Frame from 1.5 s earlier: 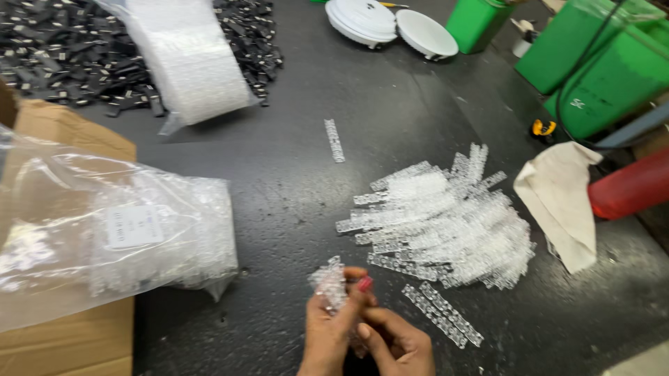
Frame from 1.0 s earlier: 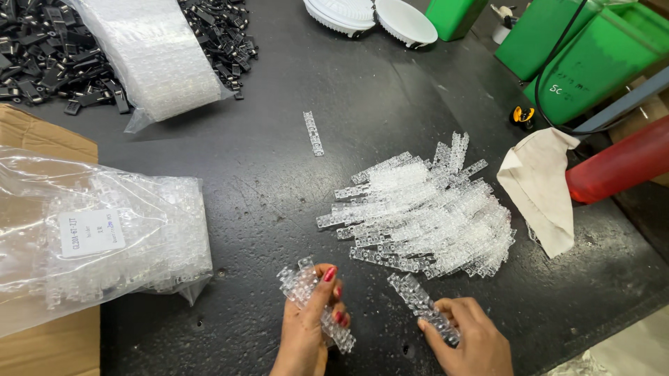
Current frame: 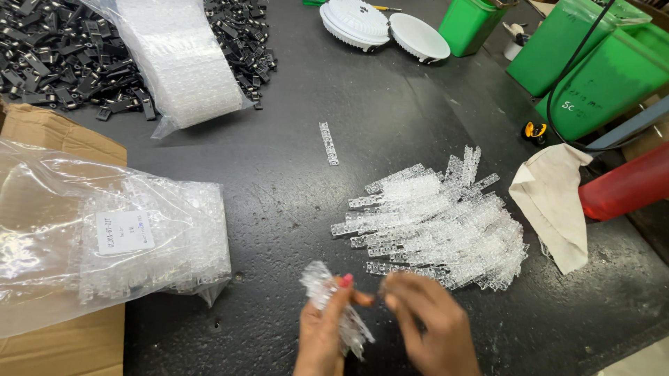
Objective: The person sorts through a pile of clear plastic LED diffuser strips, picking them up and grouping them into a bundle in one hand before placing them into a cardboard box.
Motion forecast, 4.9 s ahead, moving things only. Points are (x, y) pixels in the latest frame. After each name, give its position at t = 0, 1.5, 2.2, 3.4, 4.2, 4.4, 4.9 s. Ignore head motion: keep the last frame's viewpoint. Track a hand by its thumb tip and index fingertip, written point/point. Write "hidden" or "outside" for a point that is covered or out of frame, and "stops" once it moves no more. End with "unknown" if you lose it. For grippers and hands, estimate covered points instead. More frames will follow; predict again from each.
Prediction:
large bundle of clear plastic strips: (337, 307) (313, 301) (303, 293) (315, 292) (291, 275) (295, 278) (313, 284)
clear plastic strip: hidden (392, 259) (392, 259) (392, 259) (385, 264) (396, 278) (365, 299)
left hand: (347, 284)/(354, 286) (329, 277)/(325, 277) (317, 266)/(314, 274) (351, 282)/(339, 274) (316, 259)/(308, 257) (326, 265)/(324, 265) (347, 278)/(335, 272)
right hand: (392, 301)/(390, 282) (421, 304)/(424, 290) (404, 306)/(387, 292) (352, 313)/(350, 303) (400, 271)/(403, 263) (403, 290)/(402, 279) (374, 303)/(374, 297)

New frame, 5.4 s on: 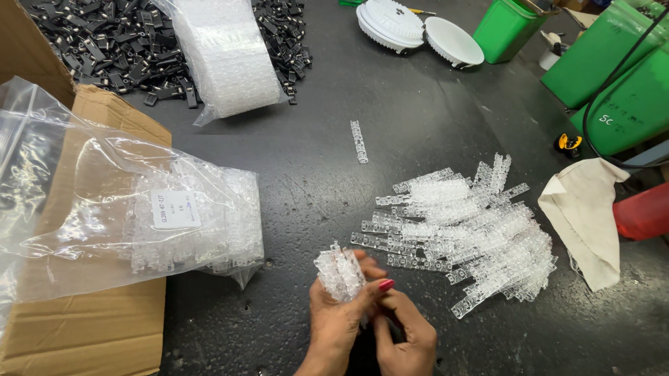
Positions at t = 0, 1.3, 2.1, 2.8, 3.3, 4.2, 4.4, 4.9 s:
large bundle of clear plastic strips: (343, 280) (303, 264) (305, 263) (307, 266) (309, 267) (311, 268) (316, 275) (338, 273)
clear plastic strip: (380, 244) (375, 261) (384, 271) (396, 283) (393, 293) (395, 295) (398, 290) hidden
left hand: (383, 277)/(369, 250) (321, 246)/(314, 244) (326, 248)/(318, 247) (328, 252)/(319, 249) (331, 252)/(325, 250) (334, 254)/(324, 251) (343, 260)/(333, 255) (367, 278)/(356, 245)
right hand: (376, 308)/(376, 293) (372, 275)/(374, 240) (397, 270)/(401, 256) (404, 280)/(408, 267) (394, 297)/(402, 277) (398, 305)/(406, 287) (397, 297)/(406, 285) (425, 250)/(423, 233)

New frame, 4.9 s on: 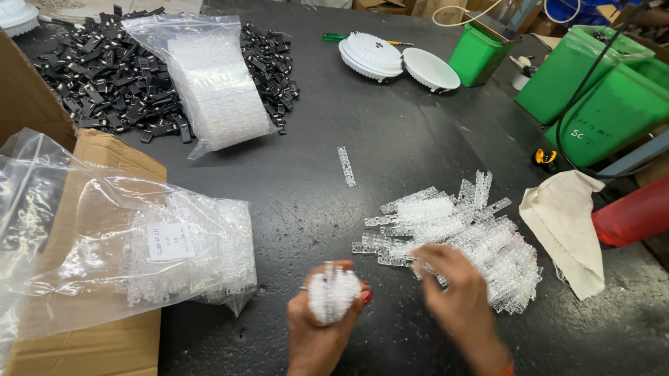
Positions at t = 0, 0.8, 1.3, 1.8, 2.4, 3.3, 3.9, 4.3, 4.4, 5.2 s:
large bundle of clear plastic strips: (333, 296) (326, 289) (339, 293) (346, 282) (304, 276) (300, 276) (293, 277) (295, 275) (294, 276) (328, 287)
clear plastic strip: hidden hidden hidden hidden (382, 269) (381, 269) (387, 288) (344, 334) (345, 340) hidden
left hand: (362, 299)/(349, 267) (362, 288)/(351, 273) (370, 297)/(361, 278) (363, 291)/(355, 277) (330, 271)/(325, 261) (324, 265)/(319, 258) (311, 265)/(295, 253) (316, 269)/(294, 262) (314, 264)/(295, 256) (360, 290)/(351, 270)
right hand: (416, 267)/(413, 251) (407, 278)/(397, 267) (381, 289)/(379, 280) (398, 266)/(399, 246) (407, 293)/(410, 276) (384, 278)/(383, 259) (388, 292)/(387, 275) (344, 346)/(349, 319) (342, 355)/(348, 321) (365, 298)/(362, 283)

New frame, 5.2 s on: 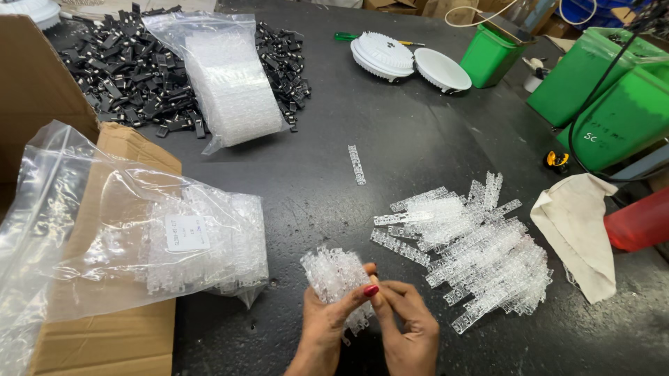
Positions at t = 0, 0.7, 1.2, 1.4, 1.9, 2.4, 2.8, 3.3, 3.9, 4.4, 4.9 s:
large bundle of clear plastic strips: (339, 284) (340, 266) (313, 267) (311, 268) (338, 275) (396, 309) (216, 269) (244, 324) (248, 351) (244, 351) (241, 343)
left hand: (370, 288)/(362, 268) (362, 279)/(356, 265) (343, 268)/(334, 257) (337, 264)/(328, 251) (367, 279)/(358, 266) (399, 315)/(394, 289) (266, 283)/(250, 254) (220, 349)/(230, 305) outside/(232, 309) outside/(226, 310) (438, 353)/(434, 325)
right hand: (374, 296)/(372, 281) (401, 262)/(407, 247) (402, 258)/(404, 245) (409, 252)/(411, 242) (375, 293)/(376, 287) (423, 303)/(423, 276) (365, 261)/(354, 251) (328, 329)/(331, 276) outside/(247, 308) (351, 348)/(348, 293) (499, 321)/(480, 293)

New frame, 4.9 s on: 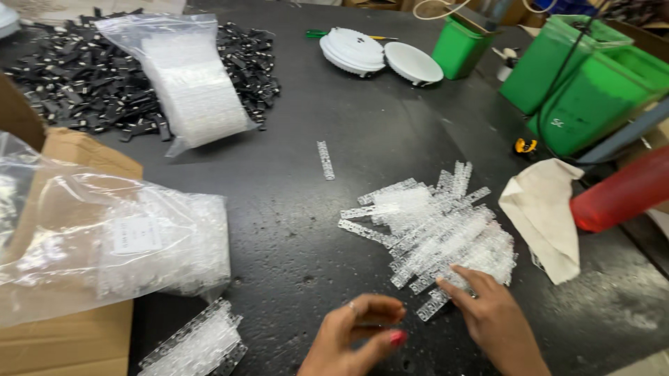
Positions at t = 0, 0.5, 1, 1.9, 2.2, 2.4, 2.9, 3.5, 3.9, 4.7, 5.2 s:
small bundle of clear plastic strips: hidden hidden hidden (381, 302) (358, 286) (360, 287) (376, 298) (377, 301) (363, 282) (346, 283) (349, 291)
left hand: (394, 337)/(394, 311) (370, 290)/(374, 285) (370, 290)/(376, 284) (379, 309)/(386, 303) (363, 283)/(381, 290) (369, 288)/(380, 284) (380, 299)/(385, 294) (390, 308)/(389, 297) (367, 289)/(367, 284) (375, 291)/(368, 300) (385, 300)/(384, 294)
right hand: (461, 304)/(442, 277) (442, 291)/(432, 272) (458, 320)/(448, 295) (479, 312)/(466, 283) (483, 304)/(477, 287) (454, 307)/(454, 294) (396, 321)/(392, 302) (392, 322)/(399, 285) (448, 289)/(440, 269) (439, 296)/(432, 272) (397, 306)/(396, 294)

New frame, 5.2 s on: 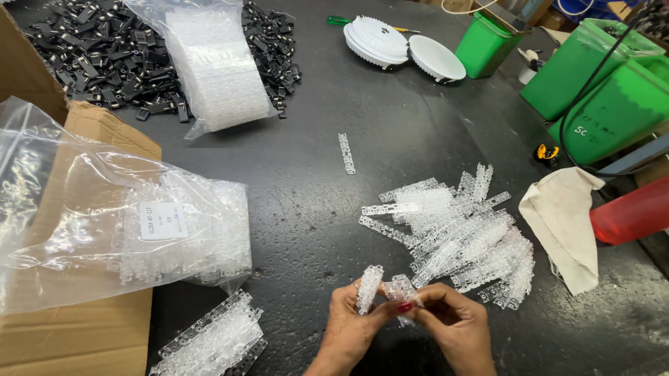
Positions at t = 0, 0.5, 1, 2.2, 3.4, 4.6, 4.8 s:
small bundle of clear plastic strips: (368, 290) (347, 279) (355, 273) (349, 273) (356, 270) (347, 265) (335, 260)
left hand: (406, 303)/(404, 297) (392, 291)/(380, 275) (378, 271)/(370, 272) (366, 265)/(367, 266) (387, 281)/(385, 273) (370, 267)/(363, 262) (362, 259)/(354, 254)
right hand: (414, 309)/(413, 297) (403, 305)/(392, 289) (443, 273)/(426, 255) (408, 275)/(405, 266) (399, 277)/(389, 266) (390, 236)/(383, 221) (395, 212)/(387, 201)

